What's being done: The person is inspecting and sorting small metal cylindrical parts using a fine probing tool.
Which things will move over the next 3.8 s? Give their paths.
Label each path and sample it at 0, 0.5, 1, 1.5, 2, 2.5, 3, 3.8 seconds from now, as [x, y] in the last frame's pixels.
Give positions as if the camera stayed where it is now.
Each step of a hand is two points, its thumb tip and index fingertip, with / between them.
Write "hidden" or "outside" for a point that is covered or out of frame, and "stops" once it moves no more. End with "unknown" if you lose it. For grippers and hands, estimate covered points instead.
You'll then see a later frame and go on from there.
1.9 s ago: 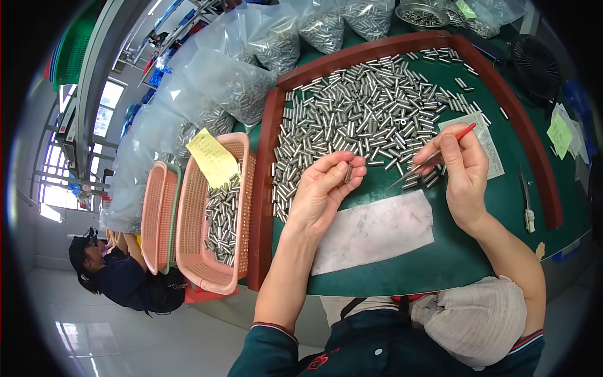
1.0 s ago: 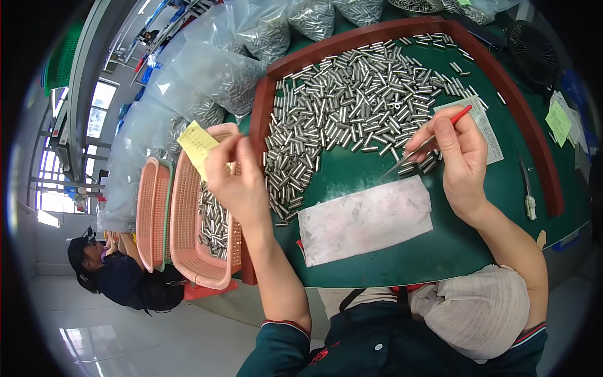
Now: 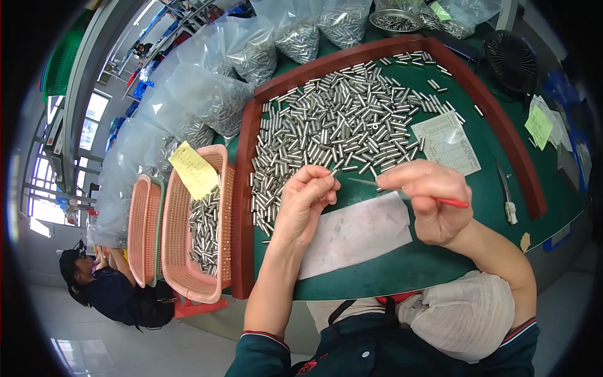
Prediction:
red-handled needle file: [410, 191] [393, 193] [381, 197] [367, 212] [378, 197] [382, 193] [390, 200] [381, 200]
small steel tube: [334, 173] [344, 177] [346, 177] [338, 175] [339, 175] [344, 177] [337, 169] [343, 177]
left hand: [326, 178]/[323, 174] [334, 180]/[336, 182] [342, 184]/[340, 182] [334, 176]/[330, 177] [340, 179]/[337, 179] [345, 184]/[342, 183] [330, 174]/[335, 173] [333, 177]/[345, 180]
right hand: [400, 201]/[407, 184] [379, 209]/[389, 192] [364, 209]/[372, 198] [370, 227]/[368, 219] [370, 205]/[373, 199] [369, 201]/[373, 194] [377, 212]/[380, 205] [377, 208]/[377, 200]

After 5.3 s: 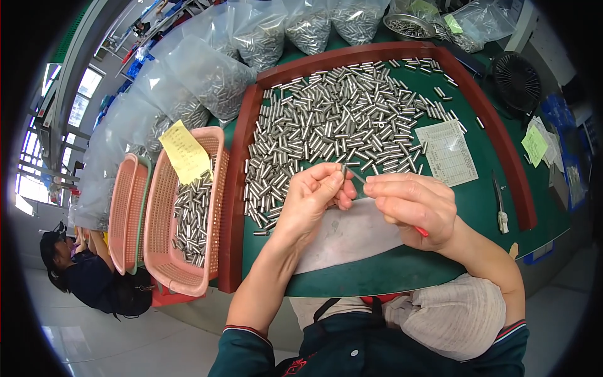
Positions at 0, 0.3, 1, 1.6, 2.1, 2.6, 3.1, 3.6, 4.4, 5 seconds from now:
red-handled needle file: [386, 201] [374, 215] [408, 171] [403, 168] [414, 156] [404, 159] [402, 164] [406, 160] [407, 167] [420, 153]
small steel tube: [343, 170] [337, 165] [342, 168] [345, 171] [346, 173] [345, 170] [344, 172] [346, 170] [347, 183] [352, 179]
left hand: [338, 172]/[349, 177] [327, 162]/[338, 167] [339, 171]/[339, 165] [344, 177]/[343, 171] [342, 179]/[345, 176] [340, 176]/[341, 171] [341, 176]/[343, 173] [338, 171]/[349, 173] [338, 180]/[350, 190] [345, 184]/[346, 175]
right hand: [379, 208]/[379, 199] [374, 234]/[374, 226] [412, 173]/[411, 168] [412, 163]/[405, 164] [431, 151]/[418, 149] [425, 151]/[411, 151] [417, 155]/[403, 155] [426, 153]/[415, 153] [415, 169]/[407, 167] [440, 145]/[426, 141]

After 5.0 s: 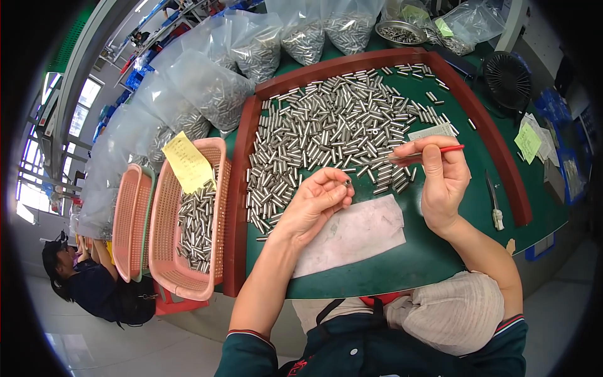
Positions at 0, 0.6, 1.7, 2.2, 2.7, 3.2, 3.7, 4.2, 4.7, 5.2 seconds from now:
red-handled needle file: [410, 156] [412, 160] [420, 145] [416, 145] [416, 145] [418, 143] [418, 144] [400, 161] stops
small steel tube: [348, 184] [336, 186] [278, 306] [280, 302] [283, 305] [285, 314] [288, 309] [313, 246] [328, 185] [206, 188]
left hand: [342, 188]/[343, 181] [328, 189]/[336, 180] [273, 310]/[279, 305] [276, 305]/[281, 302] [277, 307]/[284, 305] [279, 316]/[287, 316] [290, 314]/[291, 306] [311, 251]/[317, 243] [336, 192]/[334, 186] [207, 193]/[203, 179]
right hand: [429, 148]/[415, 145] [429, 150]/[417, 148] [431, 136]/[416, 136] [429, 135]/[414, 136] [429, 135]/[414, 136] [430, 134]/[414, 135] [430, 136]/[412, 135] [415, 146]/[402, 148] [422, 147]/[410, 146] [420, 149]/[408, 145]

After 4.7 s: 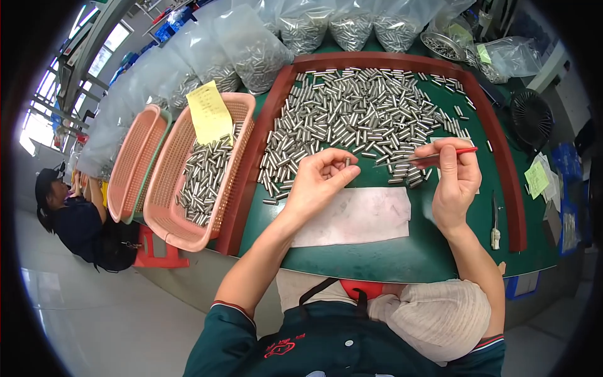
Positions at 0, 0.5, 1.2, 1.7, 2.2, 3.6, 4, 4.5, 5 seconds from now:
red-handled needle file: [427, 157] [426, 159] [424, 160] [431, 157] [429, 175] [394, 195] [402, 182] [387, 192] [406, 185]
small steel tube: [348, 163] [232, 133] hidden hidden hidden hidden hidden hidden hidden
small steel tube: hidden hidden hidden [328, 134] [349, 160] [356, 158] stops
left hand: [354, 172]/[353, 166] [231, 139]/[231, 124] [306, 161]/[307, 147] [330, 139]/[326, 129] [342, 152]/[352, 155] [352, 164]/[351, 159] [353, 167]/[352, 162] [353, 167]/[353, 162] [349, 158]/[354, 158]
right hand: [446, 147]/[436, 144] [444, 148]/[434, 143] [442, 149]/[431, 145] [446, 147]/[436, 142] [434, 174]/[431, 168] [380, 212]/[392, 194] [390, 189]/[400, 179] [376, 206]/[385, 195] [391, 193]/[403, 183]

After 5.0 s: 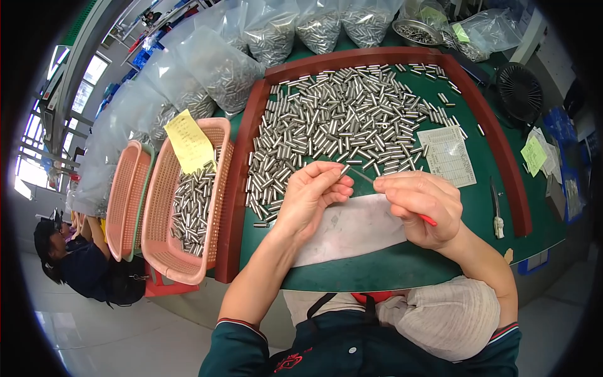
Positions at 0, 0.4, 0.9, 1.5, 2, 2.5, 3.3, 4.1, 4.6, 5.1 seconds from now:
red-handled needle file: [393, 195] [389, 195] [381, 222] [390, 192] [377, 198] [364, 209] [377, 206] [403, 160] [403, 160] [392, 195]
small steel tube: [344, 170] [347, 172] [333, 162] [343, 169] [342, 167] [338, 163] [320, 154] [343, 171] stops
left hand: [333, 169]/[339, 168] [336, 171]/[342, 170] [330, 166]/[330, 165] [338, 171]/[340, 170] [340, 173]/[339, 169] [333, 169]/[333, 165] [313, 159]/[313, 153] [337, 175]/[340, 169] stops
right hand: [378, 206]/[389, 194] [374, 203]/[384, 194] [372, 233]/[382, 226] [377, 200]/[386, 190] [370, 208]/[373, 199] [366, 219]/[364, 220] [370, 225]/[372, 215] [420, 151]/[409, 149] [419, 152]/[408, 151] [384, 208]/[388, 194]

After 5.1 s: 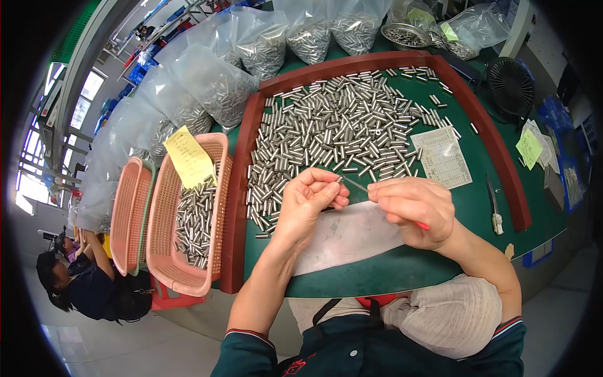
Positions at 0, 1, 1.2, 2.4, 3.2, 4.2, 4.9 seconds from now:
red-handled needle file: [385, 201] [393, 169] [394, 168] [389, 185] [397, 184] [380, 196] [380, 189]
small steel tube: [338, 180] [337, 180] [338, 180] [338, 184] [333, 180] [321, 231] [318, 302]
left hand: [333, 183]/[335, 178] [330, 183]/[333, 178] [330, 181]/[335, 179] [332, 180]/[341, 188] [324, 179]/[336, 182] [315, 237]/[312, 235] [308, 297]/[319, 302]
right hand: [379, 213]/[382, 200] [411, 161]/[400, 161] [408, 159]/[398, 158] [389, 185]/[389, 182] [394, 187]/[398, 181] [371, 193]/[376, 194] [383, 180]/[376, 176]

